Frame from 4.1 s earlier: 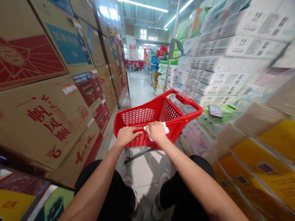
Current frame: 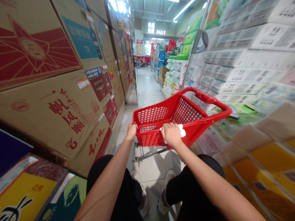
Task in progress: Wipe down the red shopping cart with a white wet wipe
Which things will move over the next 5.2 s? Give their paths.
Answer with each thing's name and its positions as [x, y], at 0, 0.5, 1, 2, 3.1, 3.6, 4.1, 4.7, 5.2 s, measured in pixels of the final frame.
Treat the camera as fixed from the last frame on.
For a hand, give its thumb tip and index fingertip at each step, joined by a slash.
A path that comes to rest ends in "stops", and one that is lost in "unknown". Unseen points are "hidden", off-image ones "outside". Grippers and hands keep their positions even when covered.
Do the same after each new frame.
red shopping cart: [173, 123] [175, 123] [173, 122] [168, 124] [164, 124] [159, 125] stops
white wet wipe: [181, 131] [159, 134] [178, 131] [201, 126] [193, 129] [202, 117] [180, 129] [170, 129] [189, 120]
left hand: [137, 128]/[136, 124] [138, 127]/[137, 124] [137, 127]/[136, 124] [133, 126]/[133, 123] [127, 125]/[128, 122] [124, 125]/[125, 122] [125, 124]/[125, 121] [154, 127]/[150, 129] [154, 129]/[148, 128]
right hand: [162, 128]/[164, 130] [142, 133]/[144, 134] [160, 128]/[162, 130] [181, 123]/[182, 125] [189, 122]/[192, 124] [207, 117]/[206, 118] [164, 127]/[165, 129] [165, 126]/[167, 127] [192, 118]/[192, 118]

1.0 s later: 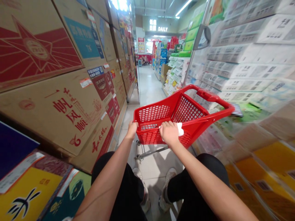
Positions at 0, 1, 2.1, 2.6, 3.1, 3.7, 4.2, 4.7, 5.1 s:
red shopping cart: [174, 120] [169, 122] [165, 123] [161, 123] [163, 120] [162, 120] [161, 121] [156, 119] [152, 121]
white wet wipe: [179, 129] [203, 124] [194, 127] [203, 115] [181, 127] [171, 127] [190, 118] [181, 120] [192, 103]
left hand: [138, 126]/[137, 122] [134, 124]/[134, 121] [128, 123]/[129, 120] [126, 123]/[127, 121] [127, 122]/[126, 119] [155, 125]/[151, 127] [155, 127]/[149, 126] [162, 124]/[157, 122] [153, 118]/[151, 124]
right hand: [161, 126]/[163, 128] [182, 121]/[183, 124] [191, 120]/[194, 122] [209, 114]/[208, 116] [165, 126]/[166, 127] [166, 124]/[168, 125] [194, 116]/[193, 116] [182, 116]/[179, 116] [214, 93]/[206, 96]

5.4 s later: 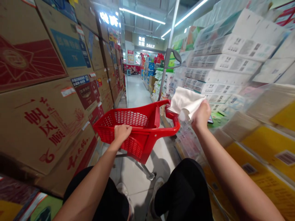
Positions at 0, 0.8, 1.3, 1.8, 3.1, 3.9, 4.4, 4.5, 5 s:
red shopping cart: [137, 130] [145, 127] [149, 124] [152, 125] [149, 125] [146, 125] [143, 125] stops
white wet wipe: [185, 103] [166, 123] [166, 130] [163, 129] [167, 127] [164, 127] [163, 128] [163, 128] [160, 128]
left hand: [130, 127]/[129, 133] [157, 136]/[156, 132] [161, 131]/[159, 130] [151, 127]/[150, 128] [142, 123]/[142, 127] [134, 120]/[133, 124] [134, 118]/[132, 121] [133, 117]/[130, 121] [132, 117]/[130, 121]
right hand: [204, 101]/[197, 102] [169, 122]/[161, 117] [165, 127]/[161, 122] [159, 130]/[155, 122] [165, 116]/[163, 115] [161, 117]/[159, 115] [162, 118]/[162, 119] [163, 118]/[164, 121] [160, 119]/[161, 118]

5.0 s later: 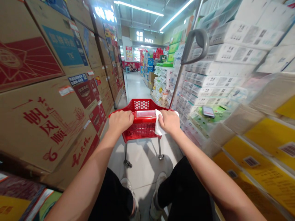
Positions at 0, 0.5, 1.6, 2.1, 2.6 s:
red shopping cart: [142, 122] [143, 121] [149, 121] [145, 120] [143, 120]
white wet wipe: [160, 124] [156, 117] [148, 123] [161, 120] [158, 122]
left hand: [131, 114]/[129, 118] [138, 115]/[137, 119] [125, 112]/[135, 113] [129, 113]/[131, 119] [142, 114]/[141, 109]
right hand: [160, 115]/[161, 114] [152, 114]/[148, 110] [129, 119]/[132, 118] [162, 109]/[161, 109] [159, 111]/[161, 114]

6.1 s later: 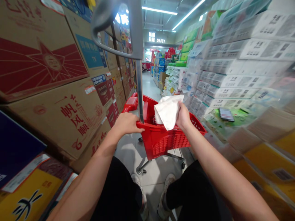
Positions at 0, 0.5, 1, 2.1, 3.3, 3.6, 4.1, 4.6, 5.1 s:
red shopping cart: [164, 130] [163, 127] [160, 127] [159, 128] [158, 126] [159, 126] [160, 125] stops
white wet wipe: [168, 110] [150, 120] [161, 118] [159, 127] [178, 137] [172, 137] [154, 136] [184, 137] [148, 133]
left hand: [143, 129]/[136, 125] [142, 128]/[135, 124] [141, 127]/[134, 123] [141, 126]/[135, 122] [138, 125]/[132, 120] [139, 126]/[132, 121] [139, 126]/[132, 121] [137, 125]/[130, 121] [139, 125]/[132, 121]
right hand: [177, 100]/[171, 103] [152, 124]/[148, 123] [169, 112]/[169, 120] [155, 122]/[154, 123] [178, 127]/[180, 131] [172, 125]/[173, 130] [156, 124]/[156, 127] [187, 127]/[187, 130] [150, 121]/[149, 124]

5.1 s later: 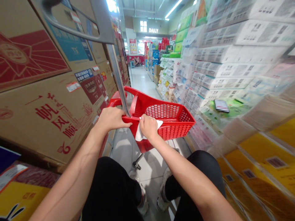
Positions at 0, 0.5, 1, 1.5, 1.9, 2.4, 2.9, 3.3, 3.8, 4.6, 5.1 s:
white wet wipe: [142, 131] [147, 128] [158, 130] [173, 131] [138, 130] [170, 133] [145, 132] [147, 133] [174, 133] [141, 132] [169, 135]
left hand: [131, 123]/[123, 119] [138, 122]/[130, 117] [138, 122]/[130, 117] [133, 117]/[121, 116] [131, 114]/[120, 116] [126, 115]/[113, 117] [129, 114]/[117, 116] [123, 115]/[110, 118] [125, 115]/[111, 118] [127, 116]/[116, 117] [126, 115]/[116, 116]
right hand: [143, 118]/[143, 121] [150, 116]/[150, 120] [161, 119]/[161, 123] [176, 121]/[176, 125] [141, 119]/[142, 122] [172, 125]/[174, 128] [147, 119]/[147, 123] [149, 123]/[151, 127] [179, 124]/[178, 128] [143, 126]/[145, 124] [170, 128]/[172, 127]

